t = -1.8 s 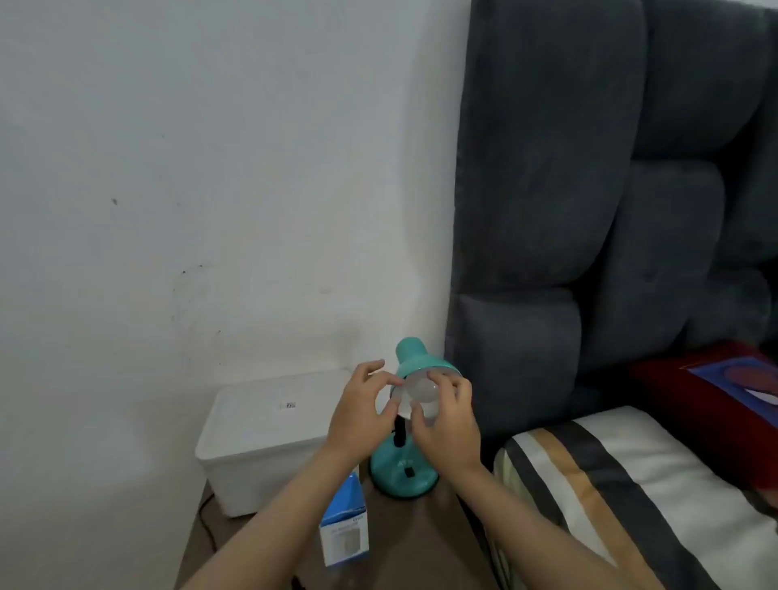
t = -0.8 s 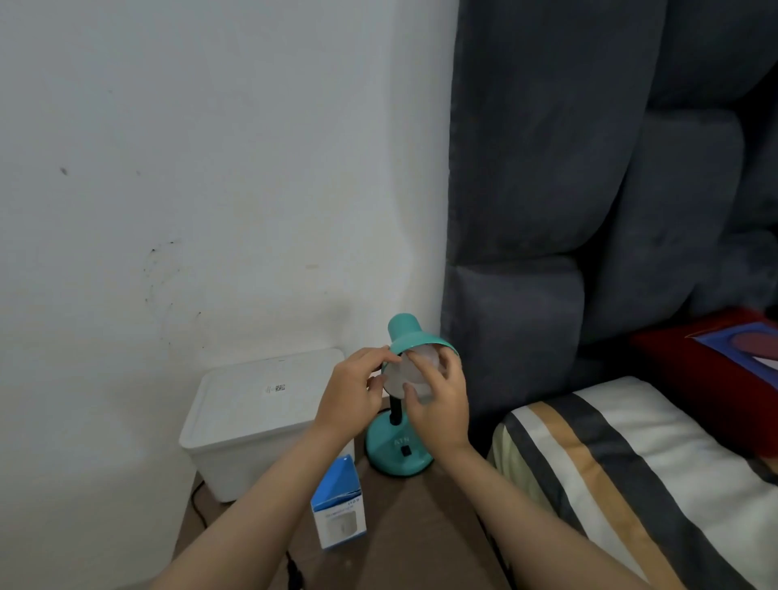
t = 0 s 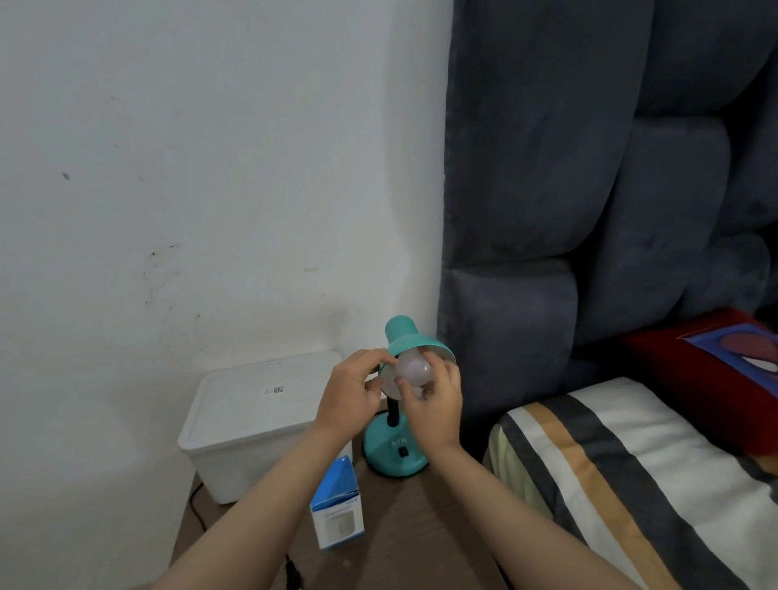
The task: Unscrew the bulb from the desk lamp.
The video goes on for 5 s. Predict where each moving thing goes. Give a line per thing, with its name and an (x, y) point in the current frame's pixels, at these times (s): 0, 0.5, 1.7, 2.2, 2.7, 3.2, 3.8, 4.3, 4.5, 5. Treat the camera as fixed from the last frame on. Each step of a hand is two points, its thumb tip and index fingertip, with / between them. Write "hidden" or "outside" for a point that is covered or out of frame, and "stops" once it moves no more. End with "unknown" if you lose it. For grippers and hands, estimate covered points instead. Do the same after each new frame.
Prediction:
right hand: (402, 377)/(420, 349) (406, 377)/(414, 352) (410, 383)/(405, 365) (406, 380)/(420, 352) (403, 377)/(426, 350) (408, 389)/(409, 353) (401, 383)/(421, 350) (410, 391)/(411, 352) (398, 384)/(423, 350) (403, 383)/(416, 353)

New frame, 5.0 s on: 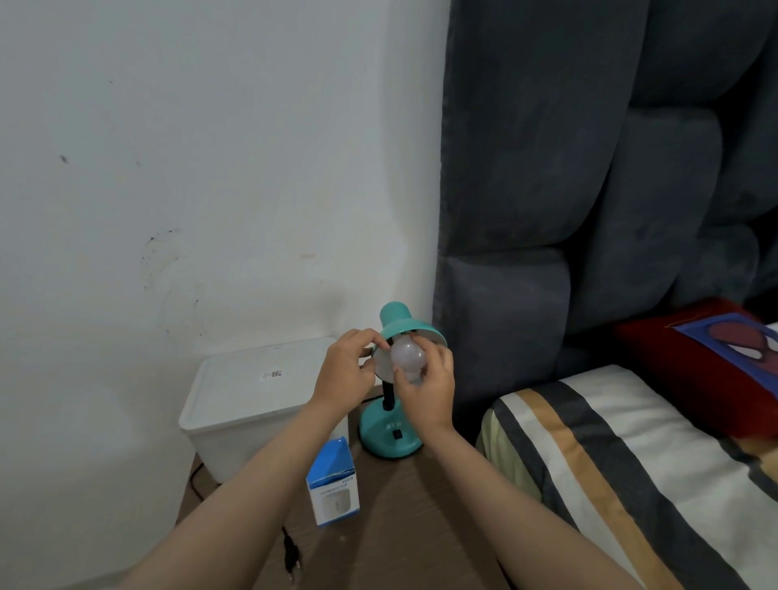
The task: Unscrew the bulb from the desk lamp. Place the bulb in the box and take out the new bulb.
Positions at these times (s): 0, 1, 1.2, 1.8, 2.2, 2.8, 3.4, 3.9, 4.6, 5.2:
white light bulb: (407, 355) (423, 406) (403, 456) (380, 481) (374, 484) (366, 492) stops
white light bulb: hidden hidden hidden hidden hidden hidden (321, 477) (321, 470) (353, 453) (362, 475)
blue and white bulb carton: (332, 482) (332, 482) (329, 483) (329, 479) (328, 480) (324, 486) (324, 494) stops
left hand: (370, 361)/(389, 348) (364, 413)/(355, 387) (333, 462)/(316, 442) (326, 478)/(303, 452) (327, 479)/(307, 454) (319, 491)/(301, 459) (324, 502)/(302, 448) (324, 502)/(301, 449) (322, 500)/(299, 450) (319, 500)/(297, 460)
right hand: (398, 366)/(411, 337) (408, 430)/(432, 399) (389, 479)/(410, 451) (367, 491)/(384, 469) (368, 479)/(375, 455) (337, 481)/(340, 442) (321, 478)/(332, 447) (314, 474)/(331, 447) (333, 449)/(344, 440) (334, 473)/(338, 449)

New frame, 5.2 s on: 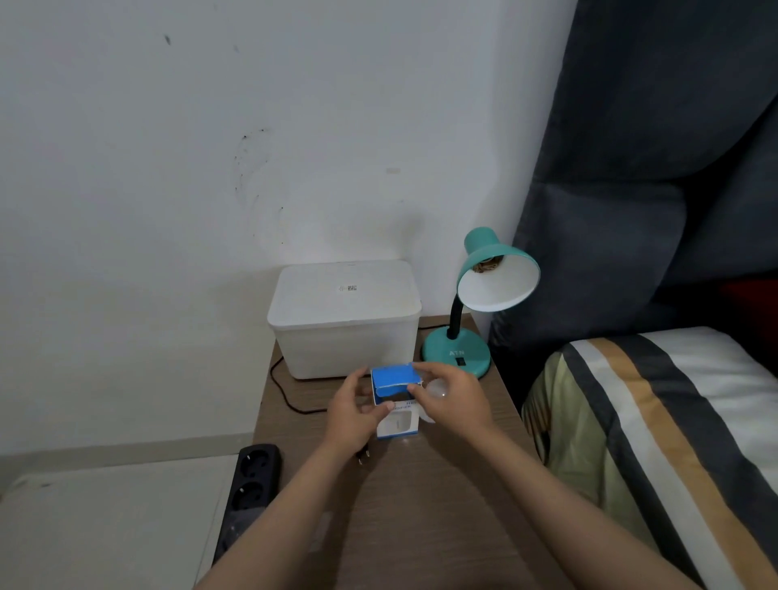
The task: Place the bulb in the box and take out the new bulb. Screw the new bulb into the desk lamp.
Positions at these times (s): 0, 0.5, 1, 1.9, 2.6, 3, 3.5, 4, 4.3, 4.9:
white light bulb: (435, 389) (429, 398) (425, 403) (524, 307) (498, 281) stops
left hand: (392, 404)/(372, 368) (392, 404)/(385, 384) (394, 404)/(387, 387) (463, 295)/(473, 271) (459, 284)/(482, 268) (458, 286)/(484, 271) (461, 287)/(481, 273) stops
right hand: (409, 383)/(412, 363) (409, 393)/(411, 379) (408, 409)/(408, 378) (508, 324)/(527, 289) (484, 289)/(511, 263) (477, 298)/(512, 277) (482, 291)/(510, 269) (483, 292)/(509, 275) (495, 284)/(519, 273) (484, 297)/(513, 273)

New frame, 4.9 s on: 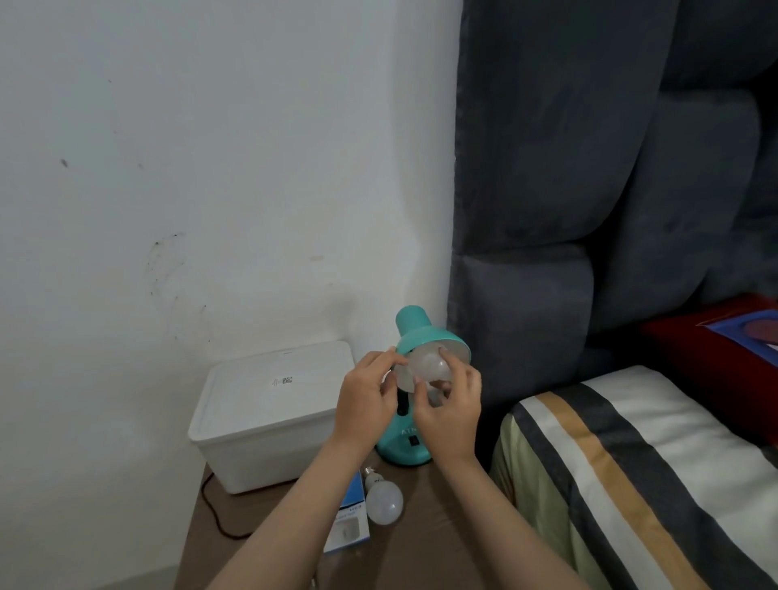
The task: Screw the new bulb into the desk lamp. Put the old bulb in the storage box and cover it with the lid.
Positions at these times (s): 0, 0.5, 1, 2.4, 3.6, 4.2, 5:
left hand: (391, 373)/(407, 359) (390, 373)/(406, 360) (390, 373)/(407, 360) (392, 372)/(406, 360) (392, 372)/(408, 363) (348, 407)/(344, 386) (246, 431)/(212, 404)
right hand: (416, 379)/(440, 351) (417, 375)/(440, 352) (415, 372)/(448, 355) (414, 377)/(443, 348) (416, 369)/(443, 349) (387, 411)/(393, 403) (294, 418)/(340, 368)

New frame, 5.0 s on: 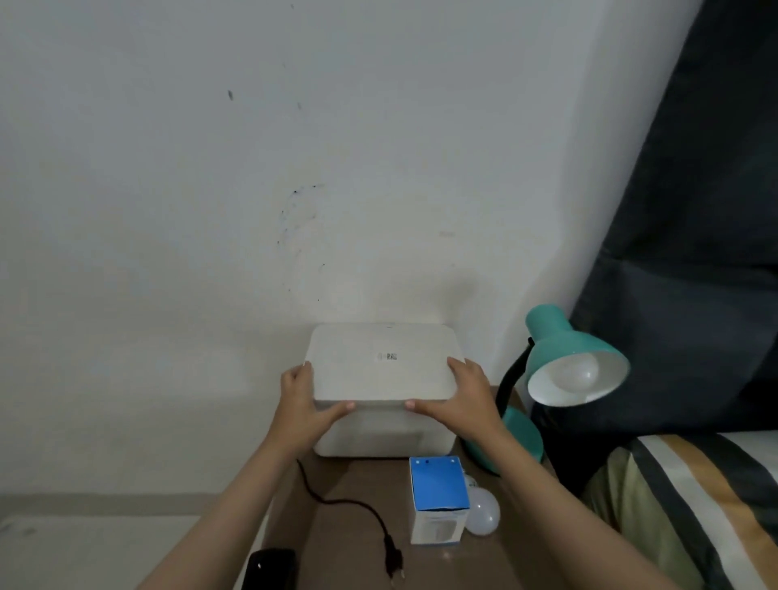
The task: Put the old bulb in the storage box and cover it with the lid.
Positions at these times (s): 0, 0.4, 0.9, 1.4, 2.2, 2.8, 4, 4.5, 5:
white light bulb: (480, 509) (480, 509) (480, 509) (480, 509) (480, 509) (489, 492) (408, 363) (417, 387) (417, 387)
white storage box lid: (384, 361) (383, 350) (393, 388) outside outside outside outside outside outside
left hand: (354, 403)/(321, 365) (347, 391)/(315, 358) (353, 481)/(289, 403) outside outside/(348, 571) (356, 395)/(294, 375) (360, 392)/(294, 373) outside outside
right hand: (404, 401)/(448, 357) (402, 392)/(448, 347) (434, 475)/(484, 385) outside outside/(535, 582) (481, 513)/(492, 480) (420, 375)/(424, 350) outside outside

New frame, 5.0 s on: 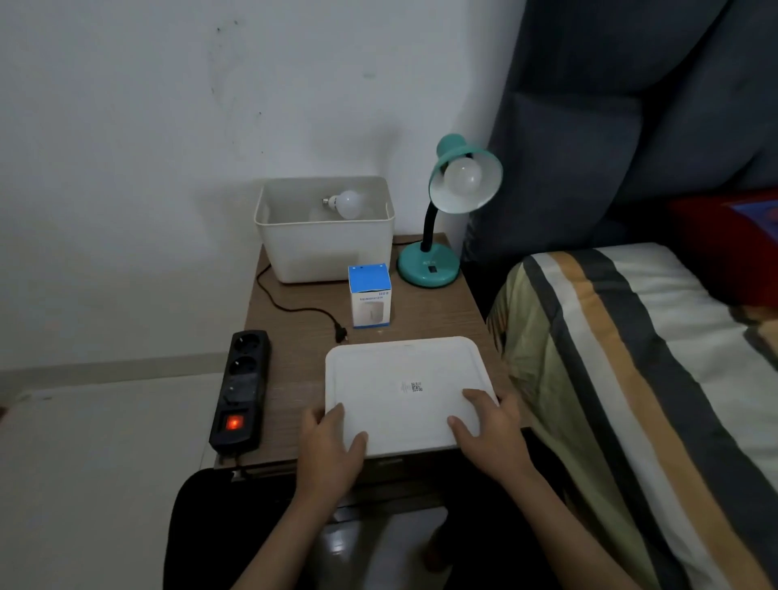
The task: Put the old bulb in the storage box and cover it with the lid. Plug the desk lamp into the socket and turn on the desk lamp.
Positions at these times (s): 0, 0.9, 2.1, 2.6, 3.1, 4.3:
white storage box lid: (410, 395) (331, 208) (326, 199) stops
black lamp plug with cord: (340, 332) (340, 332) (340, 332) (334, 321) (326, 346) (242, 339)
left hand: (362, 436)/(342, 412) (289, 214)/(270, 206) (305, 214)/(263, 194) (280, 367)/(251, 340) (268, 391)/(247, 369) (264, 392)/(244, 364)
right hand: (450, 420)/(464, 392) (359, 209)/(377, 201) (350, 210)/(365, 200) (324, 331)/(327, 331) (315, 355)/(313, 345) (241, 339)/(238, 332)

